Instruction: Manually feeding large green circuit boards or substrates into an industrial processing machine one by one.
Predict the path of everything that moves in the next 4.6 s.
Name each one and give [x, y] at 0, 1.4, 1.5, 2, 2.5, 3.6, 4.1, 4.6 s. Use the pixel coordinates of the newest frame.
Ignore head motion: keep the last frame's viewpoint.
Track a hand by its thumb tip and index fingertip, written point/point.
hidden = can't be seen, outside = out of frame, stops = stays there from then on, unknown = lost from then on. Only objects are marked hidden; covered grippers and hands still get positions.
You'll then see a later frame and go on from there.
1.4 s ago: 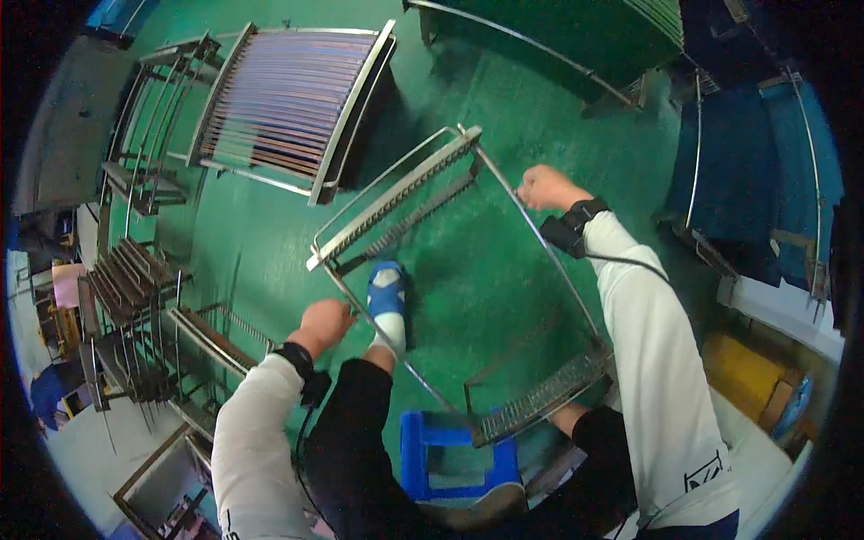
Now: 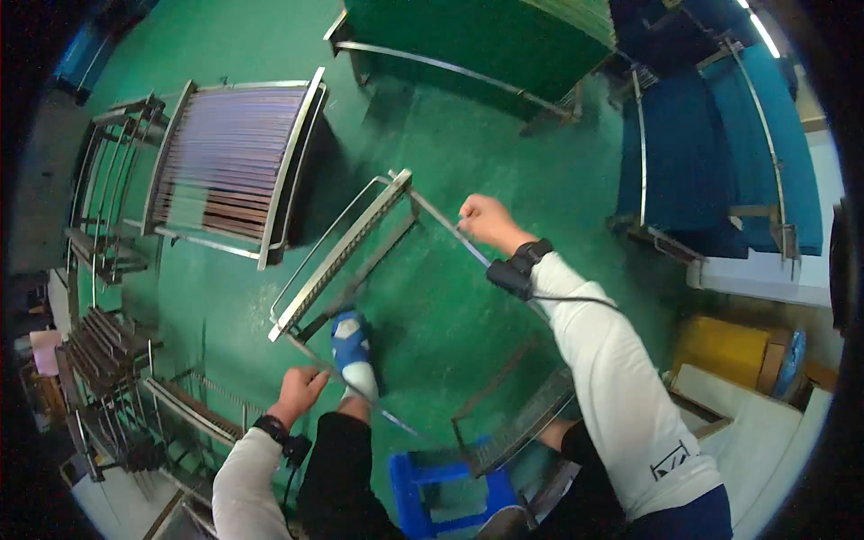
empty slotted metal rack: [425, 324] [425, 336] [427, 335] [446, 351] [156, 475] [188, 476] stops
left hand: [328, 374]/[316, 382] [337, 278]/[308, 246] [340, 276]/[308, 247] [330, 322]/[301, 312] [144, 504]/[149, 497] [218, 478]/[214, 471] [358, 524]/[350, 514] [343, 497]/[338, 482]
right hand: [462, 223]/[463, 218] [521, 435]/[527, 439] [525, 436]/[532, 442] [551, 400]/[548, 398] [244, 514]/[227, 432] [321, 389]/[328, 386] [541, 183]/[547, 180] [529, 120]/[541, 100]

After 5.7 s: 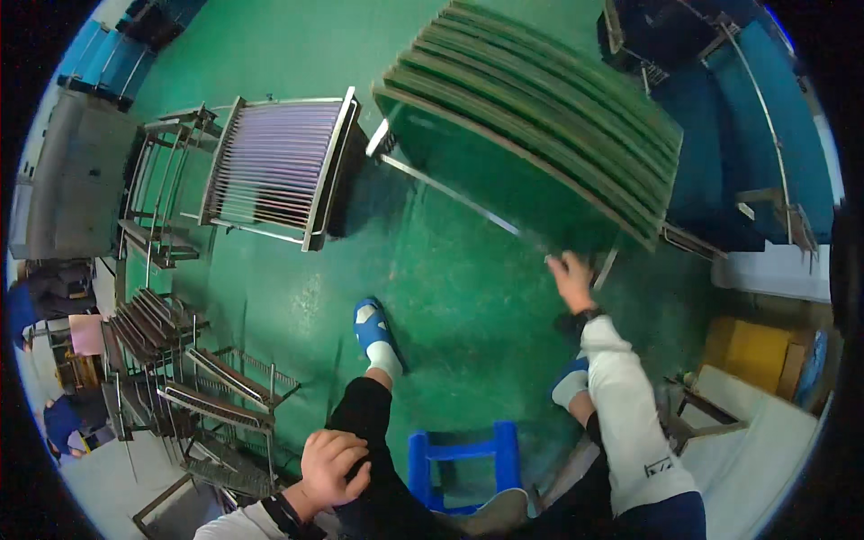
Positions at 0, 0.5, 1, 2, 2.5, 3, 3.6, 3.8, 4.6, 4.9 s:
metal rack of green boards: [527, 142] [534, 194] [533, 216] [499, 304] [494, 310] stops
green circuit board: hidden hidden hidden hidden [515, 239] [513, 226] [617, 246] hidden hidden hidden
left hand: [367, 463]/[364, 452] [365, 465]/[362, 456] [357, 471]/[351, 463] [335, 464]/[330, 459] [352, 458]/[344, 454] [356, 454]/[348, 449] [366, 445]/[356, 438] [378, 436]/[368, 430] [394, 402]/[388, 380] [398, 404]/[385, 382]
right hand: [551, 260]/[562, 256] [511, 315]/[518, 284] [470, 322]/[483, 303] [428, 424]/[433, 403] [561, 259]/[574, 235] [558, 250]/[564, 237] [732, 244]/[740, 233] unknown

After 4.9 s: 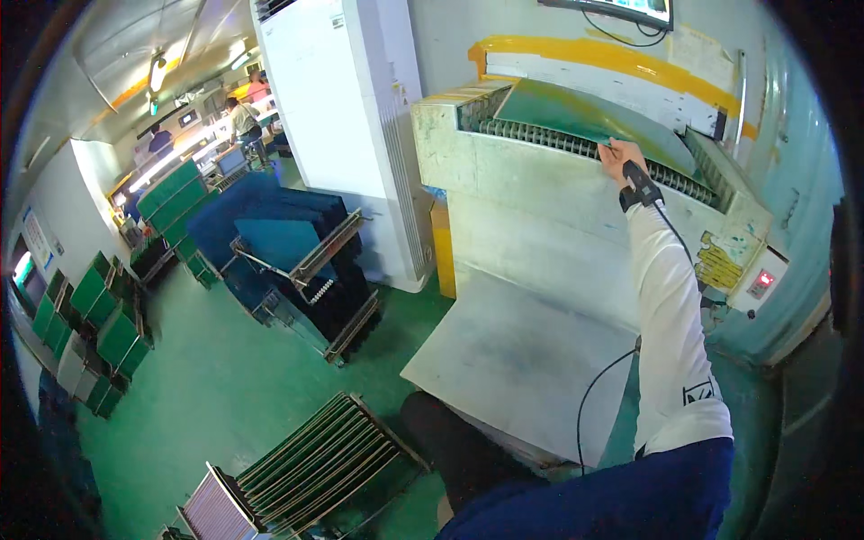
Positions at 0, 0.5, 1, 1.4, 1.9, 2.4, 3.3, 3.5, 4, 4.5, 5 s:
left hand: [330, 537]/[321, 537] outside outside outside outside stops
right hand: [618, 132]/[614, 130] [608, 117]/[612, 122] [603, 145]/[613, 145] [593, 151]/[602, 150] [436, 192]/[434, 190] [360, 502]/[347, 493] [378, 503]/[352, 497] [381, 504]/[356, 499] [369, 508]/[352, 503] [368, 509]/[365, 506] [368, 504]/[368, 503]

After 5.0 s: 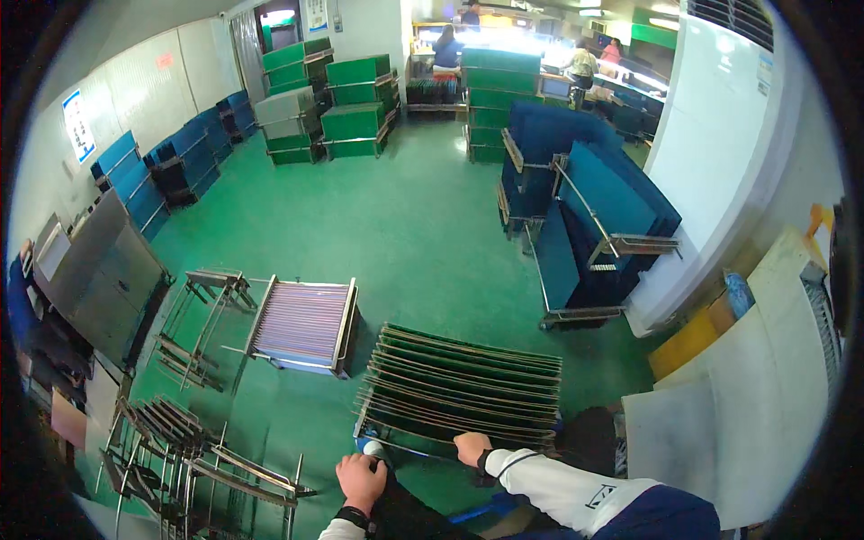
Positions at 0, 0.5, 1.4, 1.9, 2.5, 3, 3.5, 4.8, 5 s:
green circuit board: [452, 432] [433, 411] [814, 322] hidden hidden hidden hidden hidden hidden
left hand: [381, 464]/[374, 465] [381, 460]/[371, 462] [385, 450]/[371, 443] [381, 447]/[367, 439] [380, 448]/[368, 440] [379, 449]/[367, 439] [383, 452]/[370, 443] [384, 462]/[376, 462] [381, 464]/[375, 466]
right hand: [463, 448]/[462, 447] [482, 424]/[483, 417] [814, 368]/[813, 365] unknown

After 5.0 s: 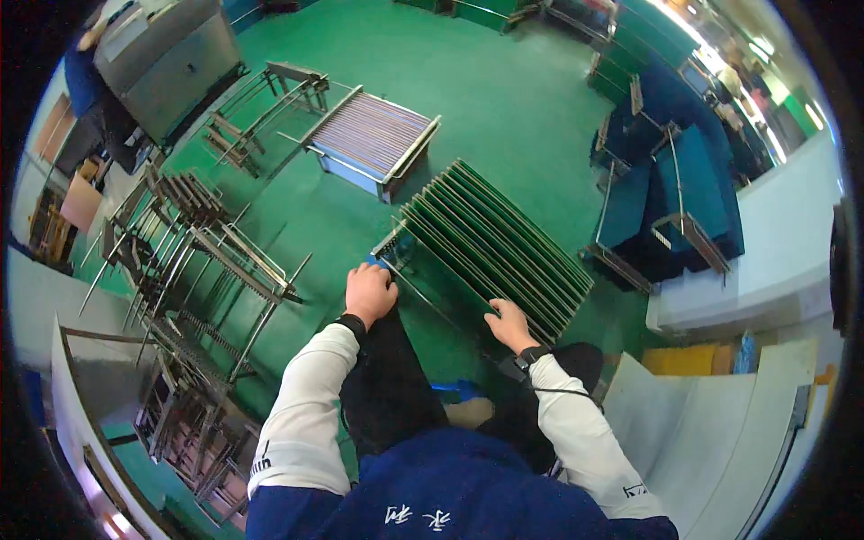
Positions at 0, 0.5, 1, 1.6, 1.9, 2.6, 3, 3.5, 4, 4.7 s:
right hand: [487, 315]/[493, 301] [480, 315]/[486, 309] [481, 314]/[484, 316] stops

